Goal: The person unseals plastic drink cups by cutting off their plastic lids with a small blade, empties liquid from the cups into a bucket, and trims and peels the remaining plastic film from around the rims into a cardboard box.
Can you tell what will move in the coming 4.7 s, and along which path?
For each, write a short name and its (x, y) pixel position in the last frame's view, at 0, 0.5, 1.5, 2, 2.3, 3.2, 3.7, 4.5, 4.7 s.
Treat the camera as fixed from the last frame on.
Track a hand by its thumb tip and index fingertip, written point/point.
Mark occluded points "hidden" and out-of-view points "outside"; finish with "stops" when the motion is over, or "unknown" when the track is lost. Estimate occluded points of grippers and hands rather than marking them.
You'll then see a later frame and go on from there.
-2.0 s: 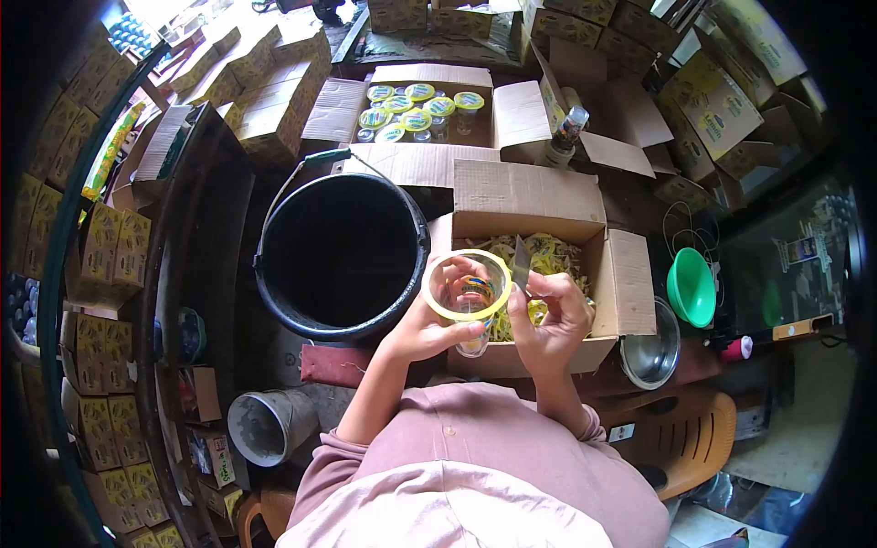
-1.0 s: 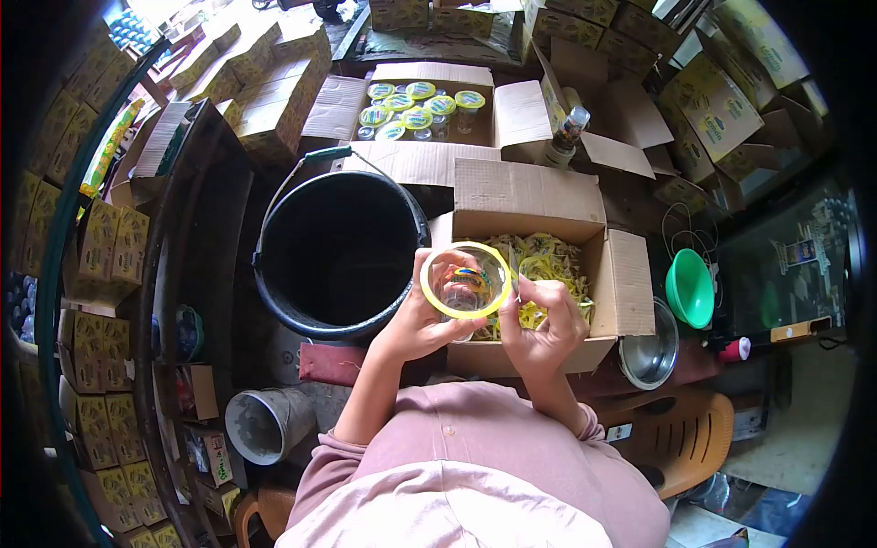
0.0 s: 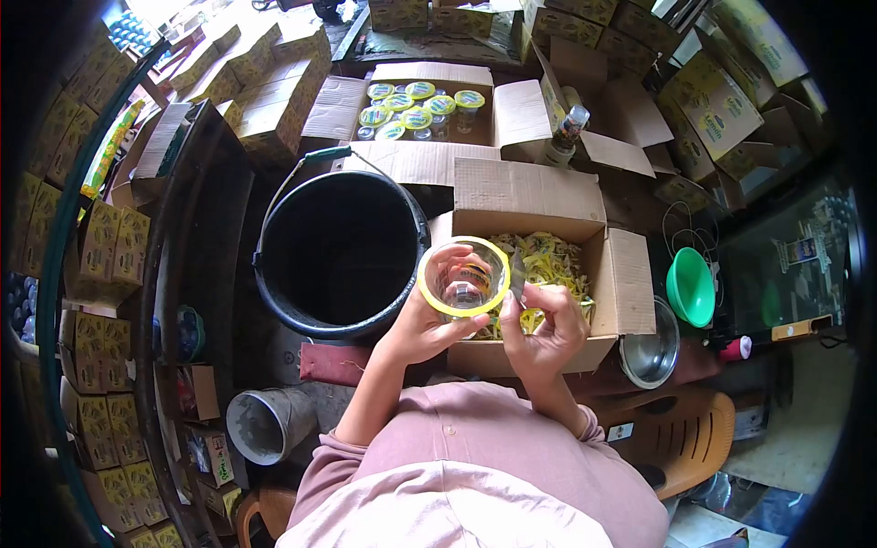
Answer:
clear plastic cup with yellow rim: (465, 282) (477, 299) (465, 291) (466, 280) (465, 278) (474, 284) (473, 279) (479, 286) (482, 291)
small metal blade: (517, 274) (519, 260) (567, 263) (527, 266) (519, 266) (523, 259) (528, 271) (526, 260) (530, 256)
left hand: (490, 322)/(467, 249) (489, 342)/(487, 274) (465, 311)/(470, 249) (487, 314)/(464, 242) (488, 315)/(462, 243) (489, 324)/(469, 250) (491, 320)/(468, 246) (486, 329)/(476, 256) (490, 336)/(483, 260)
right hand: (510, 300)/(524, 290) (514, 290)/(523, 278) (548, 283)/(564, 270) (515, 291)/(529, 276) (513, 289)/(521, 280) (517, 288)/(526, 282) (520, 298)/(529, 292) (519, 292)/(529, 280) (524, 285)/(534, 272)

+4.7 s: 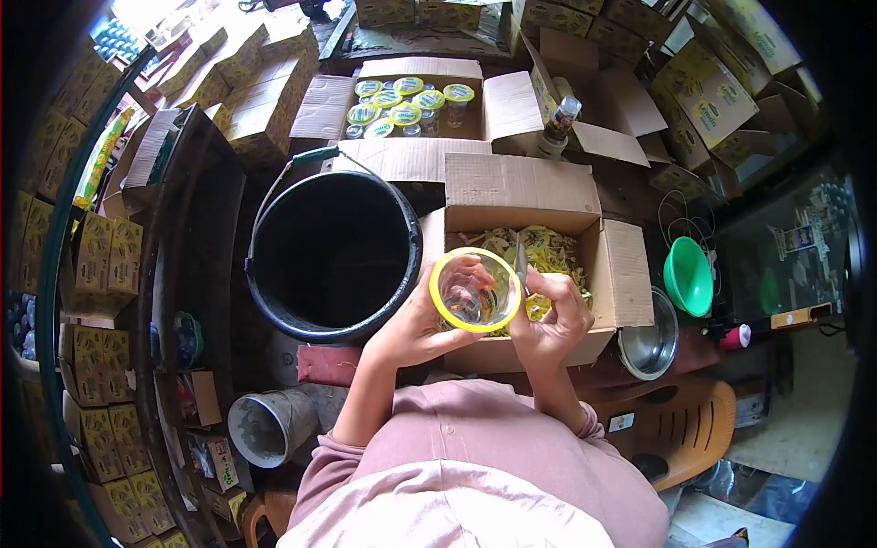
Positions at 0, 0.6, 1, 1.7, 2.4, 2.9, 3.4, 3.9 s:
clear plastic cup with yellow rim: (474, 292) (454, 281) (454, 282) (357, 260) (337, 257) (344, 258) (350, 256) (358, 216)
small metal blade: (521, 262) (520, 295) (545, 279) (610, 326) (616, 333) (612, 333) stops
left hand: (485, 337)/(474, 260) (470, 326)/(456, 247) (470, 322)/(444, 246) (320, 254)/(348, 243) (324, 262)/(339, 247) (318, 262)/(336, 245) (321, 261)/(346, 246) (310, 271)/(364, 255)
right hand: (517, 285)/(527, 272) (532, 307)/(544, 250) (543, 297)/(558, 256) (609, 324)/(624, 312) (612, 329)/(632, 322) (616, 300)/(633, 285) (445, 295)/(461, 240) (363, 216)/(374, 185)

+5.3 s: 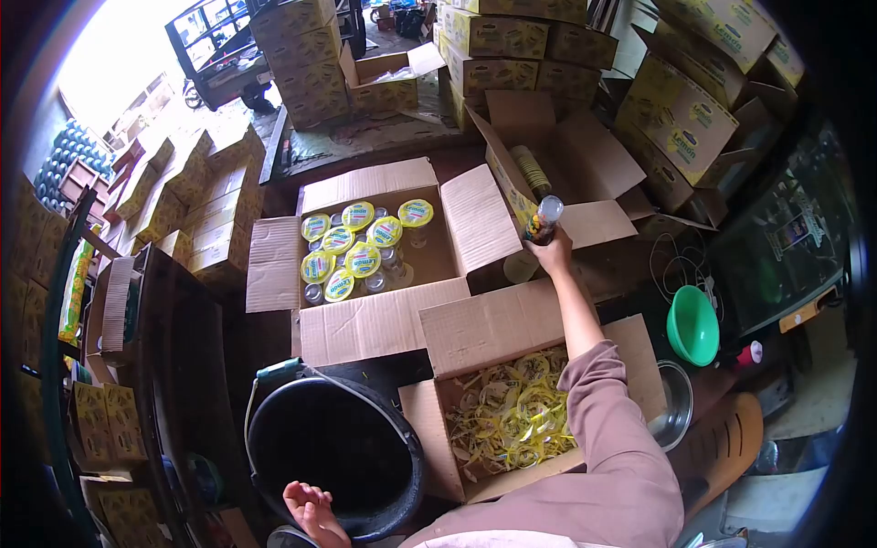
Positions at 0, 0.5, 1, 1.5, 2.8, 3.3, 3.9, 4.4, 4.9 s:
small metal blade: (623, 482) (623, 482) (623, 482) (623, 482) (623, 482) (634, 410) (514, 456) (335, 530) (317, 533)
plastic drink cup with yellow lemon lid: (391, 259) (391, 259) (391, 259) (394, 258) (337, 528) (336, 505) stops
left hand: (309, 503)/(296, 481) (309, 507)/(296, 484) (315, 497)/(304, 480) (306, 498)/(302, 479) (338, 529)/(317, 506) (349, 505)/(322, 488) (371, 508)/(318, 495) (363, 498)/(304, 495) (365, 507)/(306, 498)
right hand: (525, 239)/(541, 223) (526, 236)/(543, 228) (453, 252)/(452, 236) (389, 266)/(398, 255) (521, 515)/(532, 511) (628, 419)/(634, 416) (503, 465)/(517, 429) (371, 519)/(351, 504) (357, 526)/(337, 517)

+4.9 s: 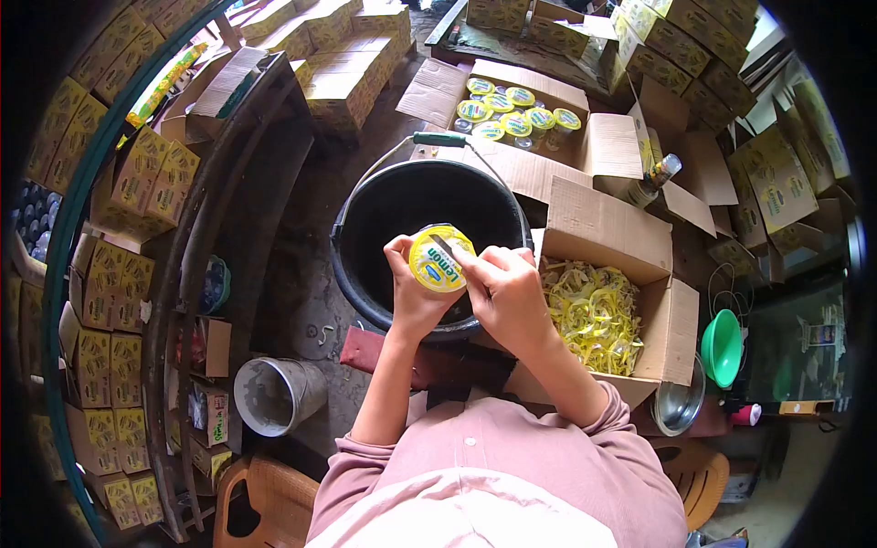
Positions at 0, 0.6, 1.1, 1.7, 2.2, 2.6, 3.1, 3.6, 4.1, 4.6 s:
small metal blade: (447, 248) (437, 251) (438, 253) (441, 255) (450, 258) (460, 275) (489, 288) (449, 273) stops
plastic drink cup with yellow lemon lid: (441, 258) (439, 258) (440, 258) (440, 258) (442, 258) (443, 260) (446, 261) (461, 276) stops
left hand: (470, 279)/(416, 241) (470, 282)/(414, 243) (470, 282)/(416, 244) (470, 282)/(415, 243) (472, 281)/(418, 241) (470, 280)/(419, 242) (465, 282)/(424, 239) (477, 309)/(456, 245) stops
right hand: (469, 280)/(460, 256) (461, 285)/(451, 260) (464, 285)/(452, 260) (469, 292)/(459, 268) (483, 300)/(468, 275) (500, 312)/(481, 288) (526, 308)/(506, 288) (500, 282)/(470, 275) (502, 281)/(474, 276) (505, 287)/(476, 279)

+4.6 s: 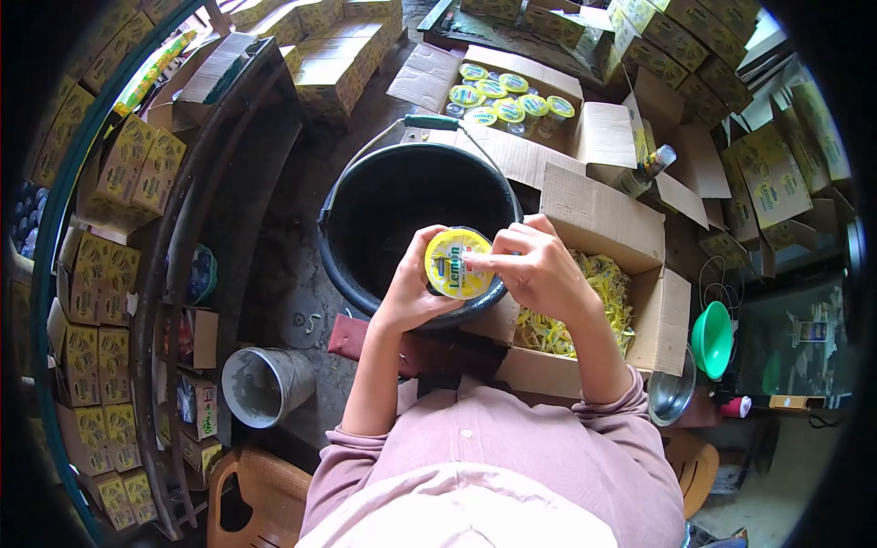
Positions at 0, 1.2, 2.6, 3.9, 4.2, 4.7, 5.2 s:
small metal blade: (448, 258) (487, 246) (503, 264) (549, 308) (564, 324) (571, 328) (574, 321)
plastic drink cup with yellow lemon lid: (459, 263) (398, 254) (391, 226) (395, 213) (386, 222) (372, 217) (411, 248)
left hand: (473, 297)/(452, 230) (428, 266)/(425, 227) (410, 255)/(417, 223) (417, 248)/(425, 210) (413, 252)/(420, 215) (408, 247)/(397, 199) (443, 244)/(391, 226)
right hand: (500, 273)/(470, 264) (520, 262)/(501, 247) (527, 284)/(520, 265) (564, 327)/(565, 310) (576, 341)/(578, 325) (586, 343)/(590, 328) (585, 336)/(589, 321)

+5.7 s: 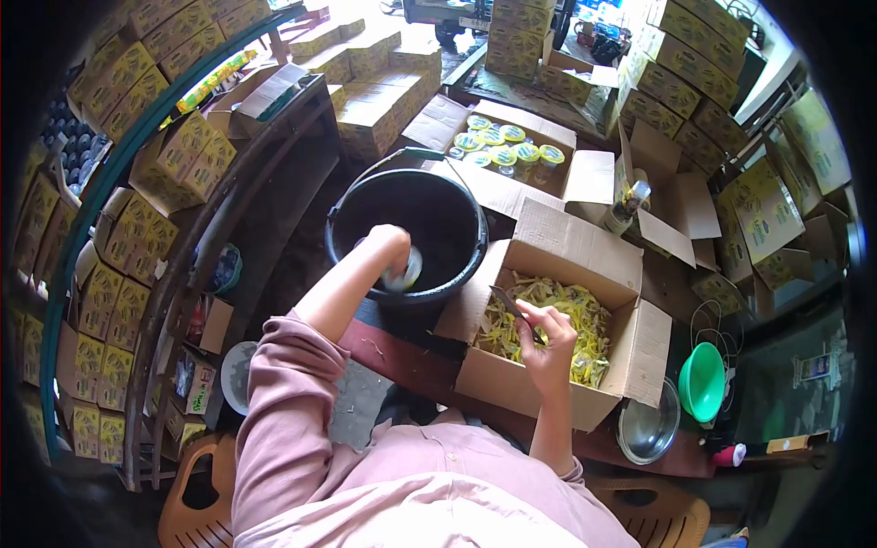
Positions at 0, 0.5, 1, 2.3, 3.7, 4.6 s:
small metal blade: (507, 303) (517, 276) (512, 256) (438, 224) (450, 209) (463, 205)
plastic drink cup with yellow lemon lid: (397, 266) (400, 262) (389, 273) (407, 226) (406, 252) (428, 243)
left hand: (391, 295)/(385, 283) (391, 283)/(385, 268) (375, 288)/(371, 278) (409, 248)/(408, 202) (387, 269)/(436, 249) (430, 272)/(440, 245)
right hand: (521, 322)/(522, 304) (519, 300)/(528, 283) (511, 278)/(525, 258) (457, 241)/(445, 228) (445, 239)/(432, 215) (455, 234)/(439, 206)

